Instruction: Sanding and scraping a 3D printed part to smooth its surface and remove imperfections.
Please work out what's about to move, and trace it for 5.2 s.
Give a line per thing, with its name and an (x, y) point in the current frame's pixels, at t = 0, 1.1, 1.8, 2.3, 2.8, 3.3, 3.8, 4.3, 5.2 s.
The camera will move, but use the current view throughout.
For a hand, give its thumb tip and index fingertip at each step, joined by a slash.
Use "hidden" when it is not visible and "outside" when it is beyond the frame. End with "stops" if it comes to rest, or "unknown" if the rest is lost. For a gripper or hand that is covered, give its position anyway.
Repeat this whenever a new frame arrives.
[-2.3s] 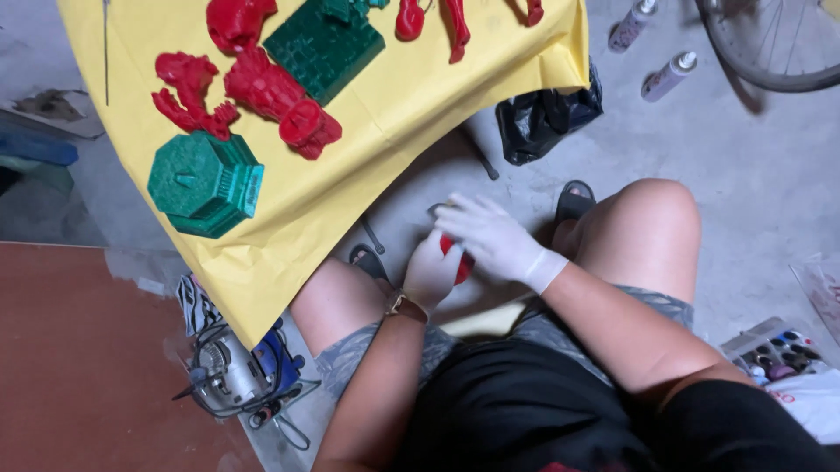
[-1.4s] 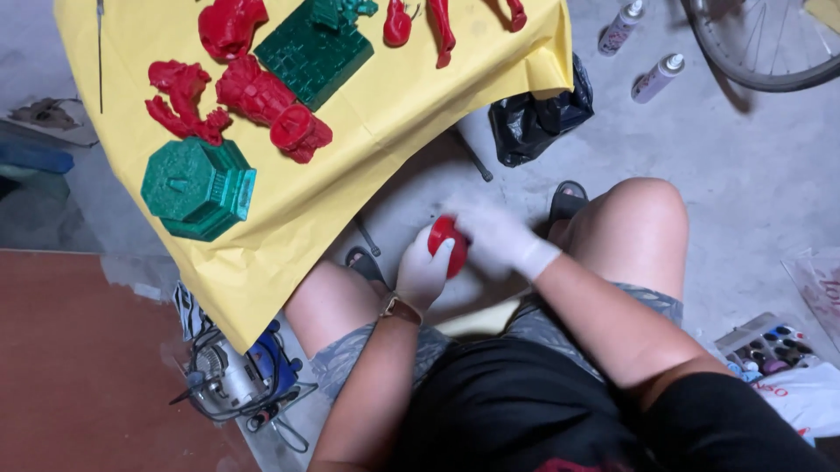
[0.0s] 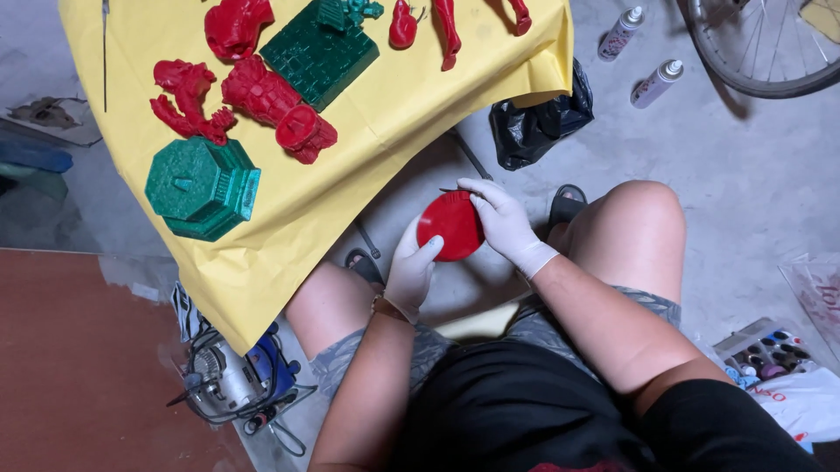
red round 3D printed base: (450, 227) (445, 245) (451, 232) (441, 240) (451, 222) (453, 215) (452, 239) (465, 228) (455, 225)
dark gray piece of sandpaper: (453, 191) hidden hidden hidden (503, 149) (437, 222) (441, 217) hidden hidden
left hand: (450, 224)/(438, 199) (458, 243)/(445, 226) (459, 228)/(451, 215) (462, 239)/(456, 227) (451, 240)/(444, 204) (458, 241)/(452, 219) (455, 245)/(445, 219) (460, 247)/(453, 215) (458, 236)/(454, 208)
right hand: (476, 196)/(459, 183) (450, 243)/(432, 217) (473, 215)/(452, 194) (437, 241)/(423, 219) (525, 163)/(498, 141) (460, 249)/(439, 241) (468, 210)/(443, 194) (498, 196)/(484, 183) (498, 198)/(469, 184)

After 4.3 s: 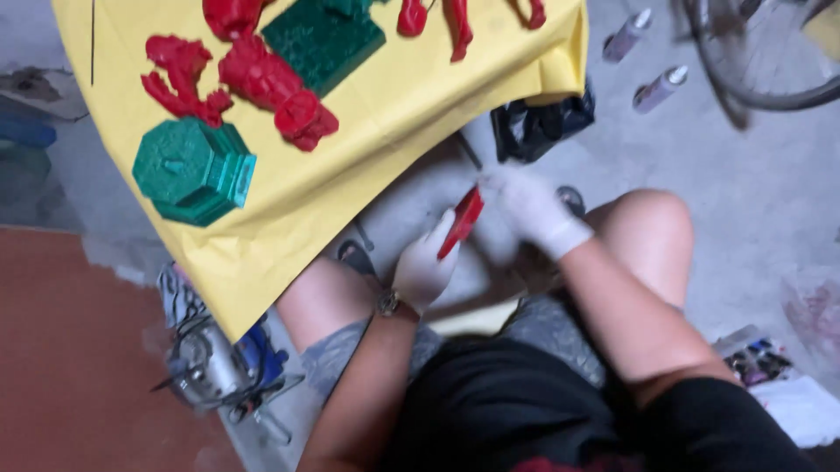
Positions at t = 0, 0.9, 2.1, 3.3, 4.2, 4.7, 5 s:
red round 3D printed base: (461, 223) (451, 219) (441, 221) (439, 212) (447, 221) (453, 217) (445, 214)
dark gray piece of sandpaper: hidden hidden hidden (493, 168) (474, 171) (463, 173) (469, 181)
left hand: (456, 241)/(450, 209) (454, 230)/(450, 201) (445, 226)/(438, 211) (439, 219)/(430, 206) (448, 226)/(440, 213) (449, 223)/(441, 216) (441, 214)/(430, 204)
right hand: (495, 191)/(482, 177) (496, 193)/(467, 178) (465, 208)/(448, 182) (512, 161)/(507, 142) (466, 194)/(455, 178) (477, 177)/(468, 167) (480, 192)/(476, 185)

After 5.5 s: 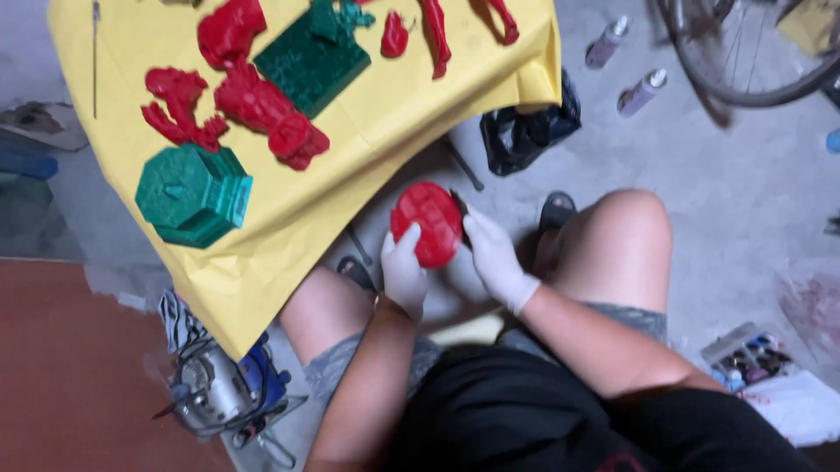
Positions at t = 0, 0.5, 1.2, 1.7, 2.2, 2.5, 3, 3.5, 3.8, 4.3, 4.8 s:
red round 3D printed base: (428, 224) (423, 211) (450, 239) (448, 228) (413, 228) (421, 220) (422, 226) (415, 229) (434, 225) (463, 239) (457, 219)
dark gray piece of sandpaper: (459, 206) (458, 210) (447, 192) (462, 180) (415, 240) (408, 227) (413, 214) (429, 245) (474, 214) (474, 202) (489, 195)
left hand: (419, 217)/(405, 211) (413, 207)/(401, 209) (445, 232)/(439, 223) (443, 219)/(437, 202) (389, 215)/(417, 206) (389, 199)/(422, 199) (382, 202)/(426, 193) (367, 207)/(415, 197) (396, 214)/(412, 203) (458, 242)/(455, 220) (454, 235)/(448, 215)
right hand: (459, 211)/(453, 202) (465, 222)/(460, 209) (454, 196)/(454, 189) (475, 202)/(465, 179) (427, 261)/(411, 235) (411, 266)/(405, 222) (420, 271)/(412, 223) (449, 270)/(433, 260) (473, 221)/(468, 203) (479, 212)/(472, 195) (482, 205)/(490, 189)

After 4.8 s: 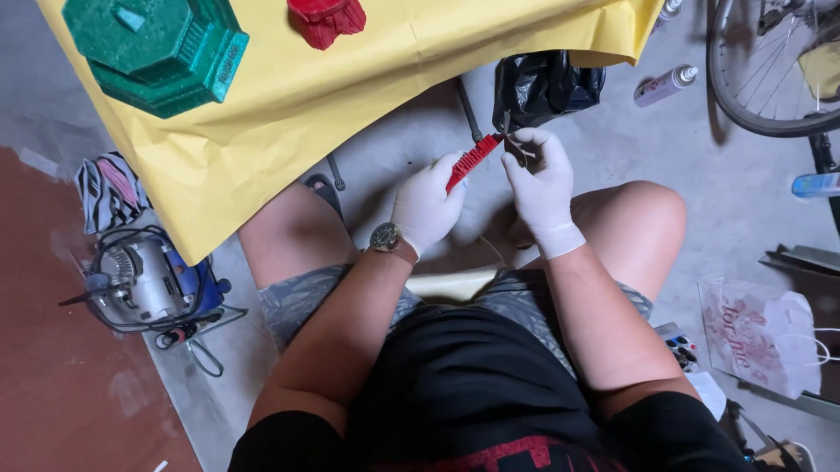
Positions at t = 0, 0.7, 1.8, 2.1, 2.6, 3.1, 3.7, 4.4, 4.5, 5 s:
red round 3D printed base: (472, 161) (481, 158) (470, 161) (467, 162) (470, 158) (461, 158) (492, 164) (476, 154) stops
dark gray piece of sandpaper: (514, 144) (510, 129) (454, 146) (471, 131) (482, 124) (476, 127) (513, 115) (562, 109) (523, 135) (496, 171)
left hand: (464, 179)/(463, 154) (463, 176)/(472, 153) (451, 175)/(443, 177) (465, 170)/(457, 162) (461, 169)/(455, 157) (455, 167)/(450, 153) (483, 185)/(468, 167) (468, 178)/(473, 134) (471, 176)/(479, 135) (461, 177)/(476, 134)
right hand: (503, 153)/(518, 137) (520, 148)/(520, 136) (461, 180)/(450, 163) (490, 158)/(475, 141) (498, 147)/(487, 125) (494, 158)/(483, 138) (544, 122)/(538, 103) (560, 123)/(570, 110) (521, 147)/(534, 131) (490, 180)/(496, 159)

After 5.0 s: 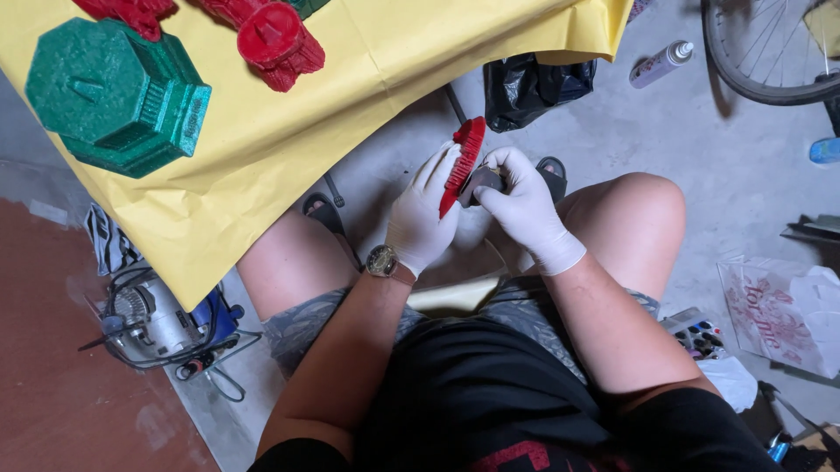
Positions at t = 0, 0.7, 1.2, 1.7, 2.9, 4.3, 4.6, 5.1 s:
red round 3D printed base: (462, 164) (439, 173) (452, 169) (468, 164) (470, 160) (473, 162) stops
dark gray piece of sandpaper: (483, 182) (490, 159) (492, 172) (499, 183) (508, 189) stops
left hand: (448, 193)/(457, 150) (438, 208)/(428, 161) (443, 193)/(444, 144) (458, 194)/(465, 146) (446, 195)/(466, 145) (457, 192)/(471, 147) stops
right hand: (478, 192)/(482, 170) (480, 163)/(495, 163) (481, 178)/(489, 162) (473, 184)/(485, 165) (481, 189)/(497, 186) (486, 185)/(498, 176) (489, 182)/(499, 176) (484, 190)/(494, 179)

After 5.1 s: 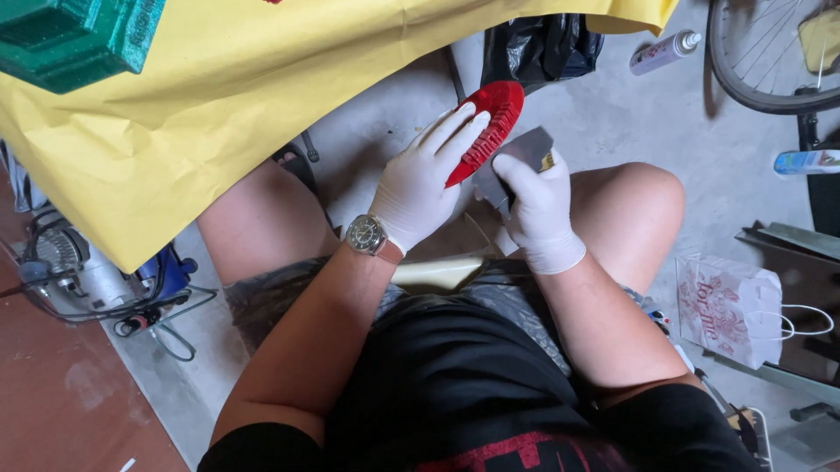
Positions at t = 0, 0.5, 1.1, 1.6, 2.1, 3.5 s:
red round 3D printed base: (484, 131) (482, 134) (482, 131) (468, 119) (462, 114) (481, 138)
dark gray piece of sandpaper: (513, 164) (516, 165) (515, 164) (514, 173) (481, 173) (496, 158)
left hand: (461, 164)/(486, 114) (456, 162)/(484, 116) (455, 161)/(482, 114) (445, 151)/(461, 99) (462, 143)/(455, 118) (469, 162)/(476, 131)
right hand: (487, 165)/(498, 154) (497, 159)/(512, 157) (493, 158)/(506, 156) (505, 170)/(525, 158) (460, 188)/(470, 154) (490, 149)/(494, 155)

